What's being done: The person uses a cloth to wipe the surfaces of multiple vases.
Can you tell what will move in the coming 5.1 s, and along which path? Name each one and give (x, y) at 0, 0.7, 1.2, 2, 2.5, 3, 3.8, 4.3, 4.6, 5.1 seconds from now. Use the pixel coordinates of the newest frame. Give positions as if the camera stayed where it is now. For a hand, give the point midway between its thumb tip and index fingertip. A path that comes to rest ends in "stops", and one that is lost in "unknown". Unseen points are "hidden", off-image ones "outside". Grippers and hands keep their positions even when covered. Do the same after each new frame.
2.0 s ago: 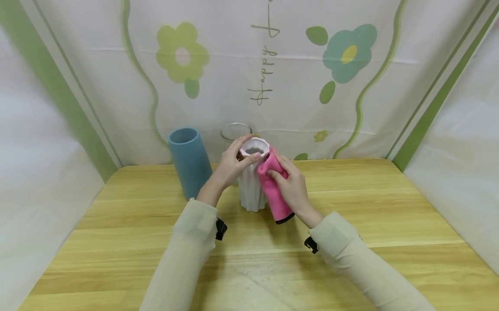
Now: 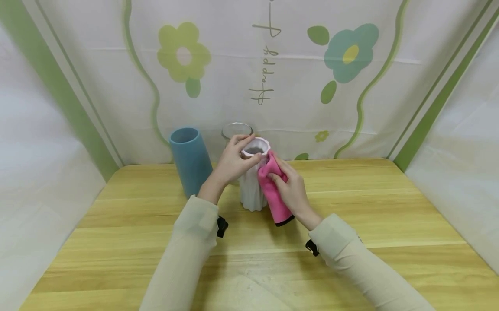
pink cloth: (274, 190) (272, 190) (275, 206) (273, 187) (272, 186) (274, 203) (273, 189) (272, 188) (272, 190) (272, 202)
right hand: (270, 162) (268, 167) (270, 181) (269, 159) (268, 160) (270, 177) (271, 161) (268, 161) (269, 163) (271, 176)

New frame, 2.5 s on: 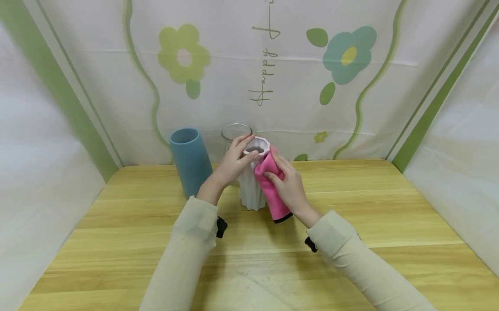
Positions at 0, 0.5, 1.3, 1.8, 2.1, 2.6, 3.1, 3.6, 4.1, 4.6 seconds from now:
pink cloth: (271, 187) (273, 203) (272, 190) (272, 188) (271, 190) (272, 202) (274, 203) (274, 190) (272, 194) (276, 210)
right hand: (268, 160) (269, 177) (270, 162) (268, 161) (269, 163) (270, 177) (271, 177) (270, 165) (270, 172) (270, 184)

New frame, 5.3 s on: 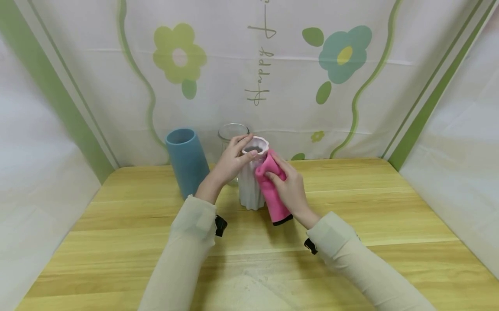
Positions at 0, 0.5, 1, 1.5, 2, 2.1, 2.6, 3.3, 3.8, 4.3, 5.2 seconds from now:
pink cloth: (271, 189) (271, 199) (274, 207) (271, 190) (270, 190) (270, 193) (272, 205) (271, 193) (271, 188) (272, 203) (272, 195)
right hand: (268, 162) (269, 172) (268, 180) (269, 162) (268, 164) (269, 166) (269, 178) (268, 165) (268, 163) (269, 176) (270, 168)

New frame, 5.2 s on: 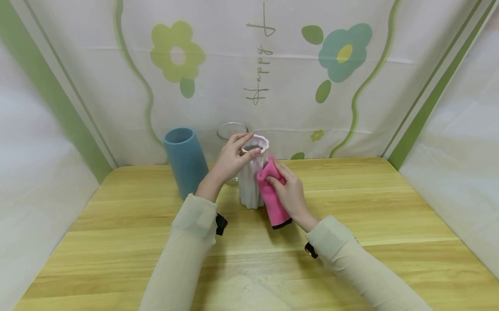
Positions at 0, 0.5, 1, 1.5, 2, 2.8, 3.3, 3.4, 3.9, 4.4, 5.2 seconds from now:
pink cloth: (271, 194) (272, 190) (274, 204) (274, 196) (273, 187) (274, 204) (278, 209) (277, 206) (275, 187) (278, 200) (282, 206)
right hand: (269, 167) (270, 164) (269, 178) (271, 168) (270, 159) (271, 179) (271, 182) (272, 179) (274, 159) (272, 174) (273, 179)

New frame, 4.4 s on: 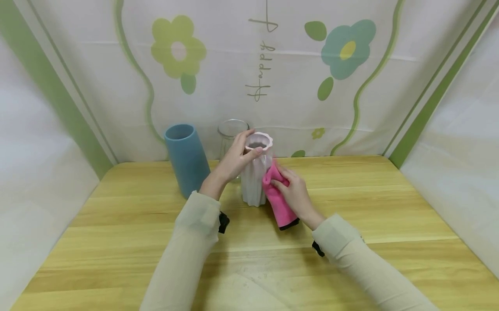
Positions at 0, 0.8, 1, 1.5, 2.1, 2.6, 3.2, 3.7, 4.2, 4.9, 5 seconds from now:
pink cloth: (278, 198) (283, 203) (281, 193) (278, 186) (277, 198) (282, 212) (279, 191) (276, 188) (279, 207) (279, 199) (279, 190)
right hand: (273, 172) (273, 177) (275, 166) (273, 159) (273, 173) (272, 186) (274, 164) (273, 162) (273, 181) (274, 172) (274, 163)

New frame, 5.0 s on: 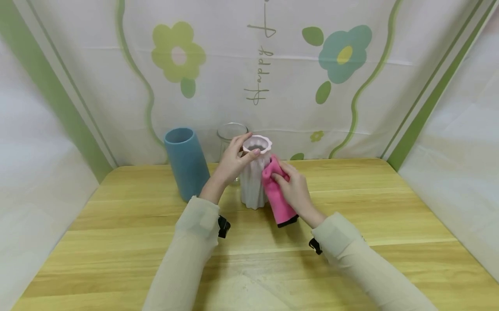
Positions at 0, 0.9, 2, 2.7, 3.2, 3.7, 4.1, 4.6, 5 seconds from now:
pink cloth: (278, 193) (276, 203) (280, 194) (280, 200) (285, 211) (281, 193) (279, 189) (280, 206) (284, 211)
right hand: (273, 166) (272, 179) (274, 167) (274, 173) (272, 186) (275, 166) (274, 162) (273, 181) (273, 184)

